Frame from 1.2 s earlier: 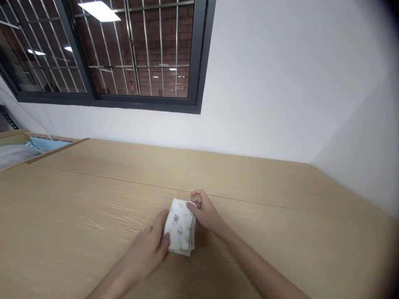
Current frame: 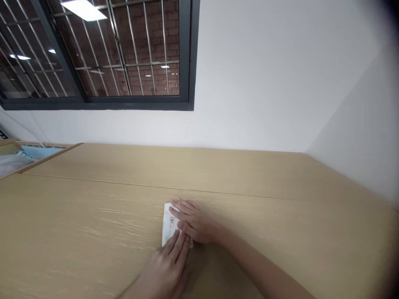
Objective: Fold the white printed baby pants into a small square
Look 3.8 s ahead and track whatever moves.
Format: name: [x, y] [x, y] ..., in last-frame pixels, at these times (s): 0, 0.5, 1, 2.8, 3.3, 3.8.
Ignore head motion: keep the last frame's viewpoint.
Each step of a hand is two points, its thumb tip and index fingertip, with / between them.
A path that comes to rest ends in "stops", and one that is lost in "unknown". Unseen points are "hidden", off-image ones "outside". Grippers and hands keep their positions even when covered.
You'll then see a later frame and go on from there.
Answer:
white printed baby pants: [176, 225] [178, 226] [178, 225] hidden hidden outside
left hand: [186, 265]/[191, 240] [166, 227]/[167, 233] [168, 223]/[164, 229] unknown
right hand: [179, 223]/[169, 209] [188, 205]/[184, 193] [185, 215]/[181, 204] unknown

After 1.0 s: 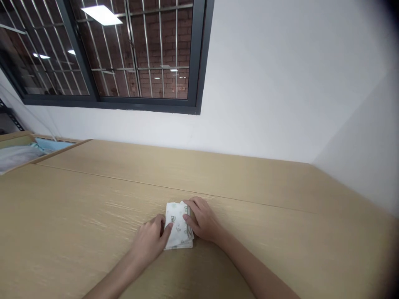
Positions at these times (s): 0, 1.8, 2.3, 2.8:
white printed baby pants: [179, 225] hidden hidden [150, 295]

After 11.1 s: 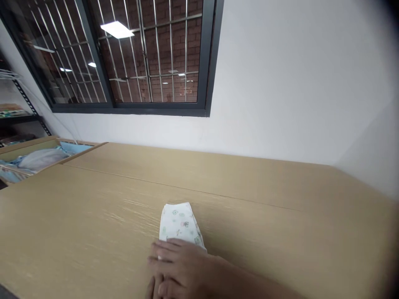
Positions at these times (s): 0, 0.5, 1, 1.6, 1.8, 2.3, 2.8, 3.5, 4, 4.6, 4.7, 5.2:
white printed baby pants: [181, 235] [180, 242] [181, 239] [179, 224] [179, 221] [178, 215] [178, 214] [179, 215] [180, 208] [188, 223] [188, 223] [189, 217]
right hand: [160, 291]/[144, 269] [170, 229]/[163, 211] [187, 236]/[179, 221] [197, 244]/[189, 236] [194, 217]/[190, 217] [191, 205]/[189, 202] [184, 223]/[176, 204] [185, 232]/[180, 206] [192, 211]/[185, 204] [195, 200]/[196, 193] [195, 200]/[193, 191] [176, 237]/[165, 227]

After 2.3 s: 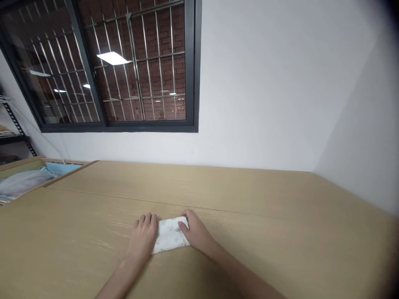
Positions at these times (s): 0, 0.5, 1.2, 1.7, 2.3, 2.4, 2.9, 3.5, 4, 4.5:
white printed baby pants: [170, 234] [170, 233] [170, 234] [172, 226] [180, 242] [179, 242] [181, 235] [178, 239] [179, 241] [179, 244]
left hand: [155, 222]/[157, 223] [177, 248]/[171, 222] [171, 250]/[170, 224] [160, 234]/[166, 225] [170, 245]/[169, 235] [173, 249]/[173, 237] outside/[188, 266] [189, 293]/[191, 248] [168, 240]/[164, 252] [171, 243]/[164, 254]
right hand: [183, 221]/[181, 218] [175, 243]/[167, 222] [177, 252]/[171, 224] [184, 228]/[177, 221] [187, 216]/[188, 209] [186, 216]/[184, 206] [167, 259]/[155, 248] [183, 231]/[176, 218] [196, 209]/[192, 206] [187, 227]/[188, 224]

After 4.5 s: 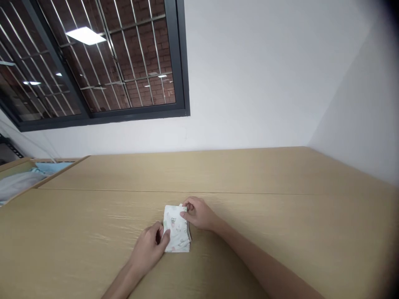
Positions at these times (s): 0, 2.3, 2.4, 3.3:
white printed baby pants: [177, 228] outside [157, 277] [177, 239]
right hand: [184, 213]/[184, 210] [172, 250]/[174, 235] [186, 218]/[182, 213] [192, 189]/[190, 191]

